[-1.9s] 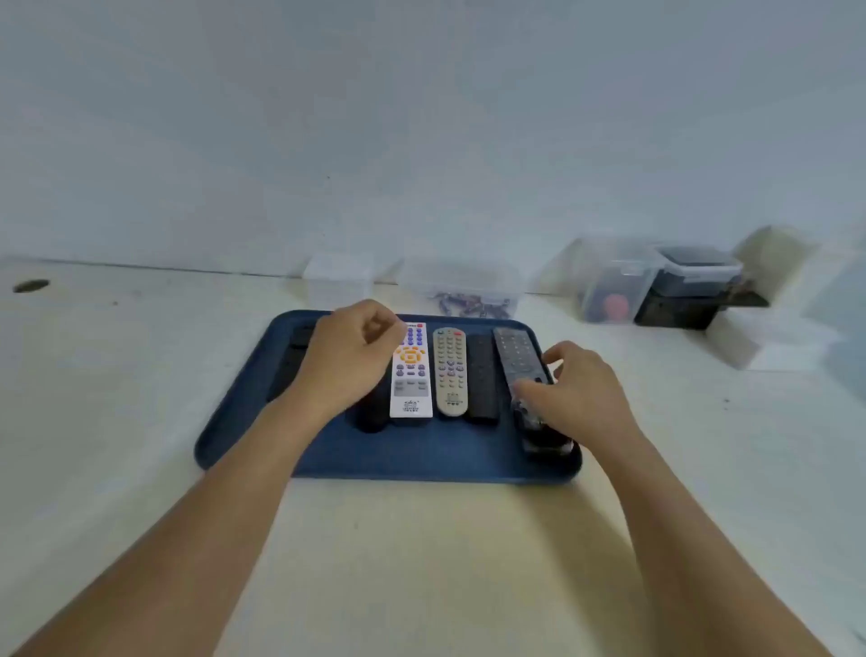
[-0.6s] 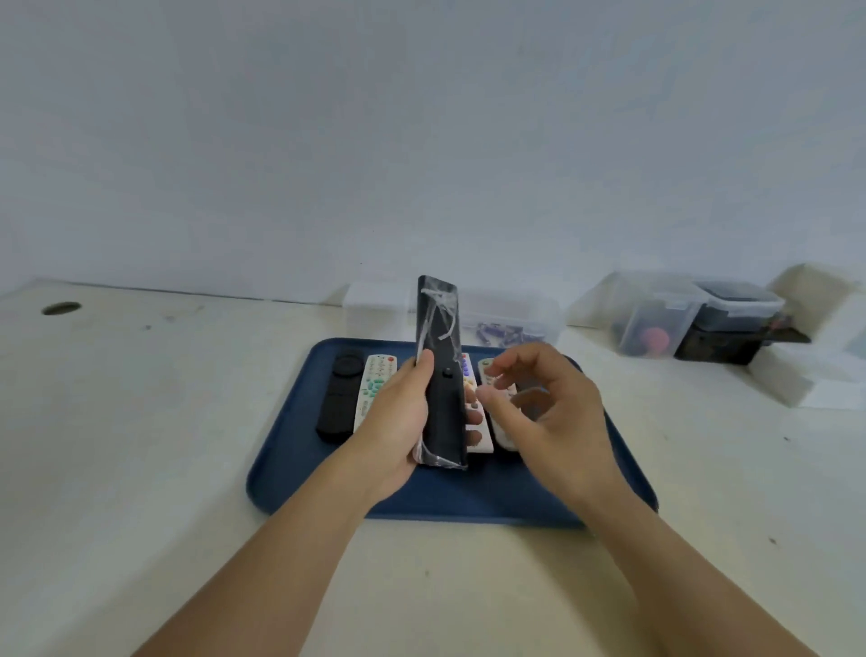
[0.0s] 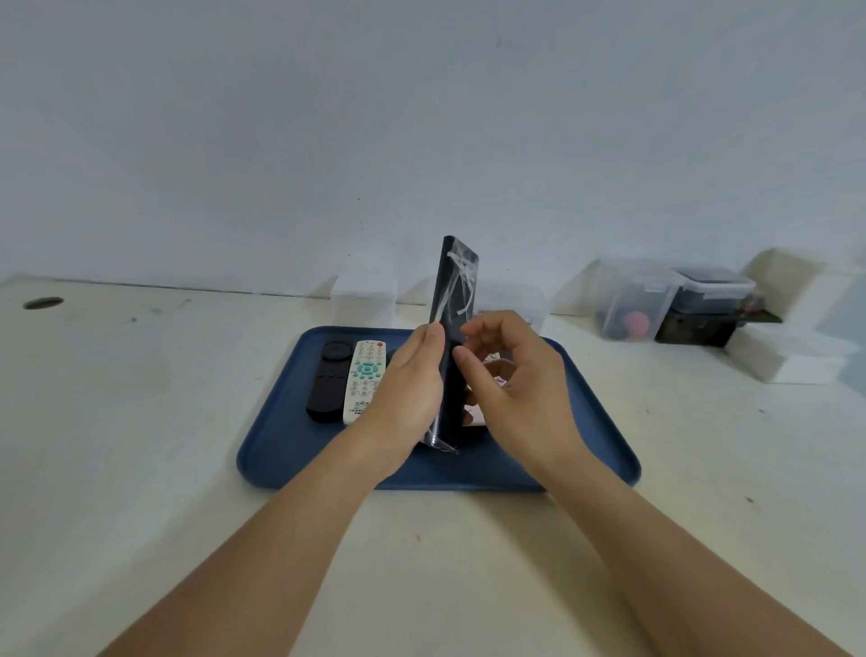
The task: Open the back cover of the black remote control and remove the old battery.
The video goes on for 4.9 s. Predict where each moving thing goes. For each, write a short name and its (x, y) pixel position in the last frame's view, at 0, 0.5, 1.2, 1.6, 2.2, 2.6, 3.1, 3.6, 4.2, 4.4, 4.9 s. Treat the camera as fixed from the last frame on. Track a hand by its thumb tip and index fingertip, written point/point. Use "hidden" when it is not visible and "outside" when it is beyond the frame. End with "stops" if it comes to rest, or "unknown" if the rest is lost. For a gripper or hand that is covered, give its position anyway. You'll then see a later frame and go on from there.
black battery cover: (455, 387) (458, 391) (462, 390) (499, 362) (576, 438) (596, 457) hidden hidden hidden hidden hidden
left hand: (435, 321)/(470, 329) (442, 323)/(468, 334) (446, 325)/(465, 326) (457, 340)/(468, 333) (461, 358)/(466, 345) (467, 359)/(473, 346) (452, 345)/(474, 344) (464, 402)/(466, 330) (470, 399)/(471, 334) (466, 394)/(465, 327) (465, 410)/(471, 341)
right hand: (462, 352)/(464, 334) (463, 350)/(457, 333) (461, 348)/(446, 327) (497, 340)/(489, 319) (565, 412)/(549, 393) (573, 434)/(565, 407) (491, 360)/(498, 344) (477, 374)/(485, 344) (478, 376)/(466, 350) (479, 376)/(464, 348) (481, 378)/(459, 353)

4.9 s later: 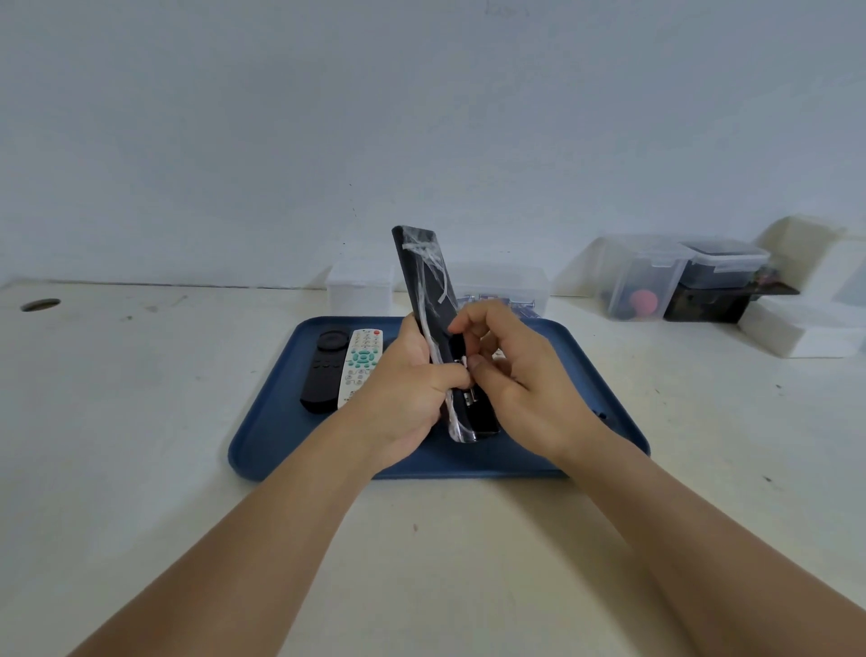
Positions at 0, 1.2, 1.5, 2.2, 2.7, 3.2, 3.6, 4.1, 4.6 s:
long black remote in plastic wrap: (441, 333) (432, 315) (434, 321) (407, 280) (469, 417) (471, 403) (466, 404) (466, 414) (463, 399)
purple and silver battery: hidden hidden hidden (466, 313) (509, 344) (550, 321) (539, 319) (530, 324) (527, 322)
purple and silver battery: hidden hidden hidden (461, 319) (504, 343) hidden hidden hidden (485, 324)
left hand: (463, 394)/(468, 323) (458, 375)/(449, 312) (467, 379)/(457, 315) (439, 298)/(428, 262) (506, 354)/(514, 352) (491, 339)/(496, 326) (492, 342)/(491, 328) (496, 350)/(494, 340) (485, 333)/(479, 325)
right hand: (478, 359)/(453, 334) (459, 344)/(454, 334) (461, 349)/(466, 347) (475, 311)/(463, 332) (512, 298)/(503, 322) (505, 313)/(510, 306) (502, 307)/(501, 307) (498, 312)/(495, 301) (498, 313)/(498, 293)

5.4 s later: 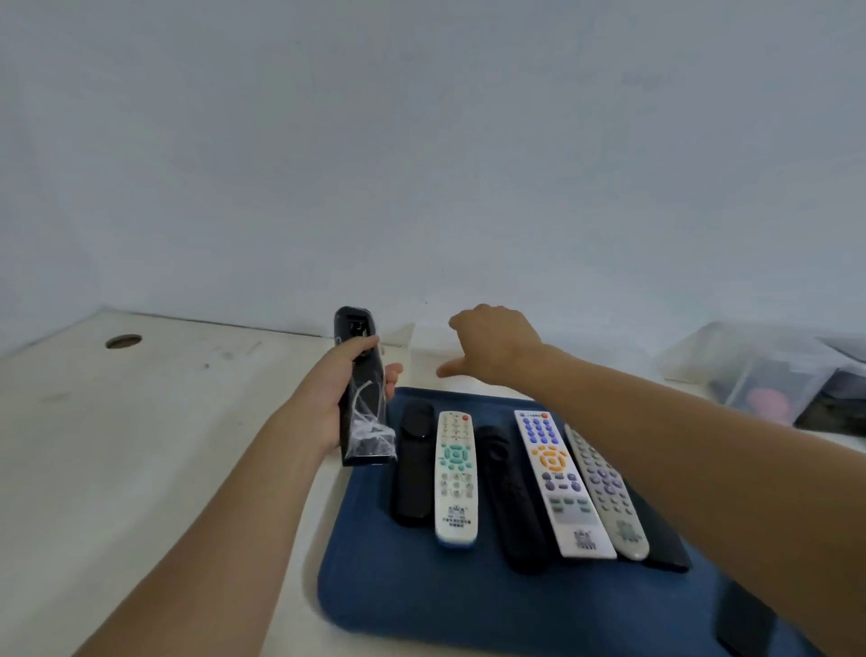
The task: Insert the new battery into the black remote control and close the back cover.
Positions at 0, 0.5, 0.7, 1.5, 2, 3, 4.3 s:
long black remote in plastic wrap: (363, 386) (393, 378) (393, 374) (390, 376) (397, 377) (421, 334) (529, 381)
clear lidded box of batteries: (592, 388) (592, 388) (592, 388) (592, 388) (592, 388) (592, 388) (607, 377)
left hand: (384, 340)/(387, 354) (412, 333)/(412, 351) (411, 326)/(412, 350) (414, 325)/(420, 347) (418, 316)/(419, 348) (443, 290)/(451, 306) (555, 333)/(542, 355)
right hand: (434, 368)/(464, 335) (429, 346)/(476, 350) (430, 336)/(475, 348) (449, 358)/(452, 325) (463, 359)/(458, 354) (587, 360)/(594, 329) (625, 331)/(638, 315)

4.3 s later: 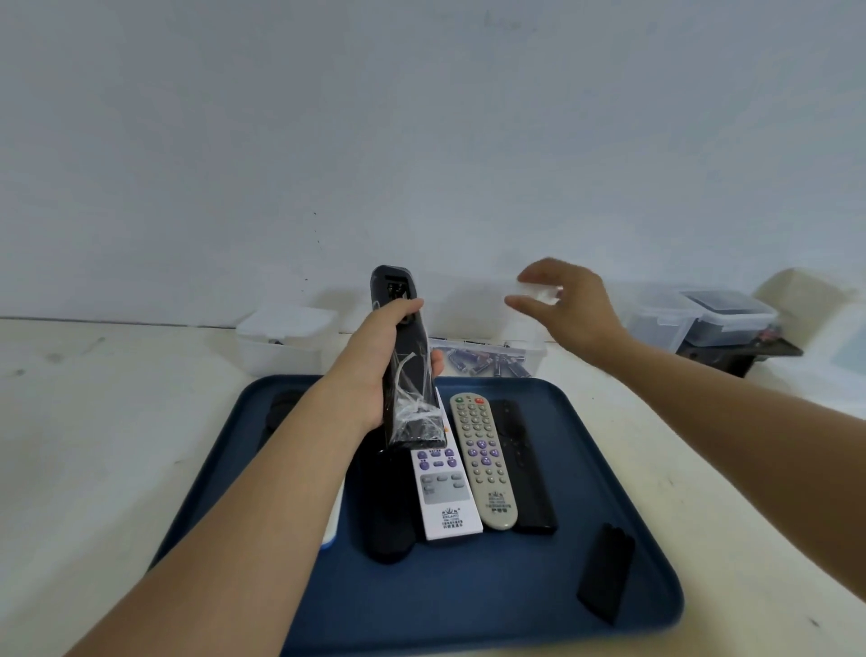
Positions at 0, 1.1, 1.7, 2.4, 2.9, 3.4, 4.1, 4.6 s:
long black remote in plastic wrap: (407, 358) (416, 374) (415, 374) (398, 365) (425, 461) (433, 492) (454, 523) (459, 520)
purple and silver battery: hidden hidden hidden (479, 311) (500, 383) (494, 415) (496, 401) (472, 431)
purple and silver battery: hidden hidden hidden (489, 297) (487, 383) (490, 428) (515, 430) (517, 440)
left hand: (430, 304)/(421, 329) (438, 319)/(434, 350) (432, 315)/(436, 349) (406, 303)/(414, 336) (478, 415)/(484, 424) (484, 445)/(489, 455) (460, 411)/(504, 473) (450, 408)/(482, 422)
right hand: (508, 297)/(523, 281) (520, 347)/(522, 344) (488, 368)/(508, 353) (488, 304)/(485, 297) (502, 380)/(492, 374) (499, 411)/(487, 388) (512, 389)/(501, 395) (457, 435)/(455, 427)

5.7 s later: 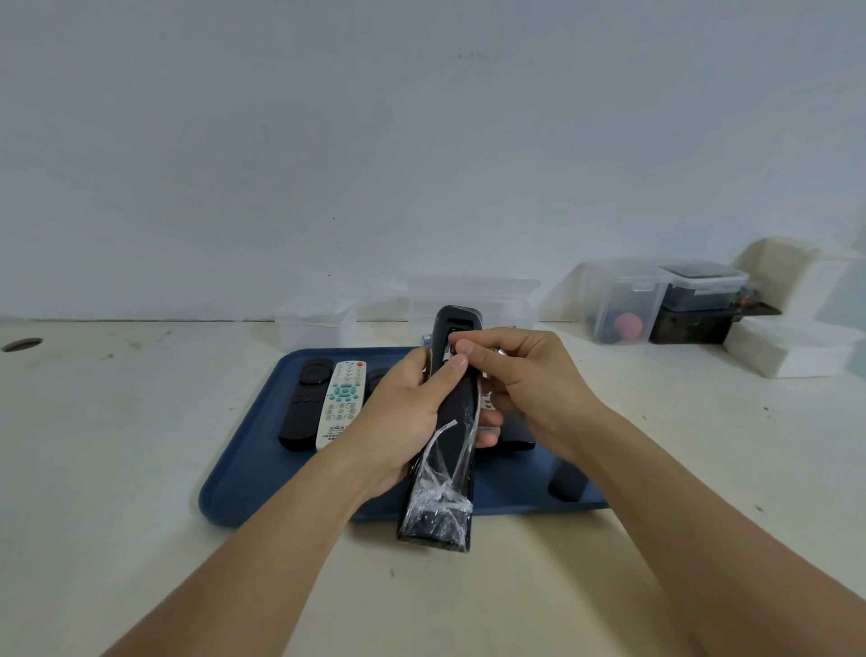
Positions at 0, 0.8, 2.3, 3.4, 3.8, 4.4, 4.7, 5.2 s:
long black remote in plastic wrap: (449, 428) (442, 424) (446, 432) (510, 459) (508, 454) (484, 428) (495, 428) (507, 429)
black battery cover: (568, 480) (568, 480) (568, 480) (572, 473) (571, 424) (495, 361) (492, 333) (487, 337)
purple and silver battery: (451, 352) (445, 340) hidden (462, 359) (477, 359) (465, 339) hidden hidden
purple and silver battery: hidden (502, 347) (457, 340) (473, 360) (486, 361) (473, 339) hidden hidden
left hand: (467, 353)/(476, 360) (451, 343)/(463, 359) (459, 350)/(470, 350) (468, 359)/(483, 375) (459, 360)/(504, 391) (452, 344)/(479, 358) (477, 338)/(490, 346) (511, 357)/(495, 344)
right hand: (460, 348)/(451, 344) (495, 330)/(471, 319) (462, 330)/(457, 325) (560, 480)/(575, 427) (562, 443)/(579, 437) (500, 355)/(512, 390) (500, 334)/(507, 352) (494, 336)/(511, 364)

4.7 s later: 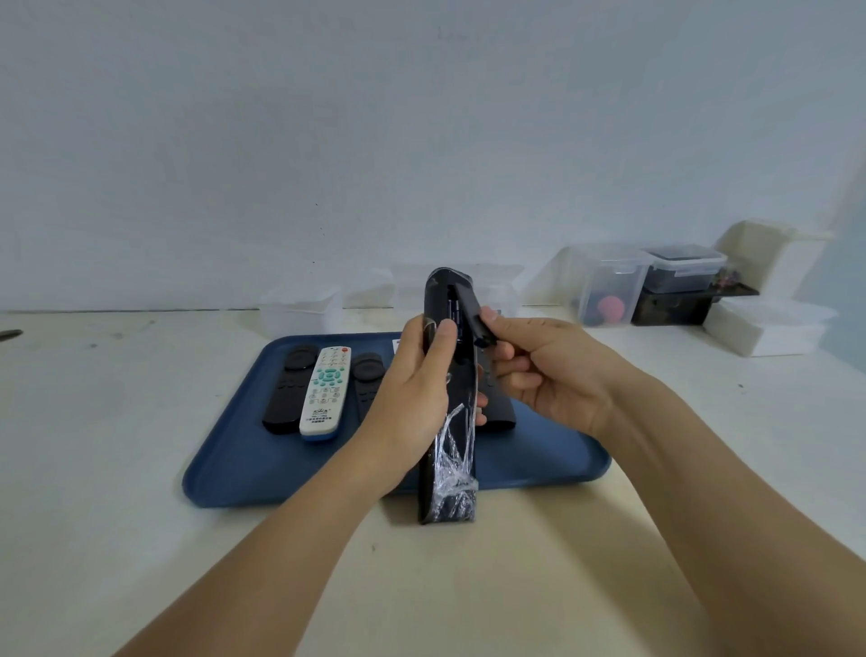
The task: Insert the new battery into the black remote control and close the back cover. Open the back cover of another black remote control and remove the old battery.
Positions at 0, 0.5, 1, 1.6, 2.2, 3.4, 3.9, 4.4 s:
long black remote in plastic wrap: (453, 396) (461, 395) (472, 405) (467, 408) (489, 398) (537, 371) (529, 369) (529, 369)
black battery cover: (471, 314) (466, 319) (475, 330) (479, 330) (496, 323) hidden hidden hidden
slim black remote: (498, 404) (498, 404) (498, 404) (498, 404) (498, 404) (498, 404) (498, 404) (485, 380)
left hand: (454, 319)/(469, 327) (487, 337)/(474, 325) (479, 342)/(479, 348) (479, 338)/(491, 347) (492, 344)/(502, 355) (467, 414)/(471, 375) (464, 417)/(462, 387) (464, 415)/(462, 382)
right hand: (478, 316)/(484, 332) (473, 317)/(489, 344) (478, 307)/(503, 362) (484, 303)/(472, 305) (484, 314)/(487, 317) (543, 429)/(502, 369) (456, 438)/(489, 402) (497, 378)/(517, 382)

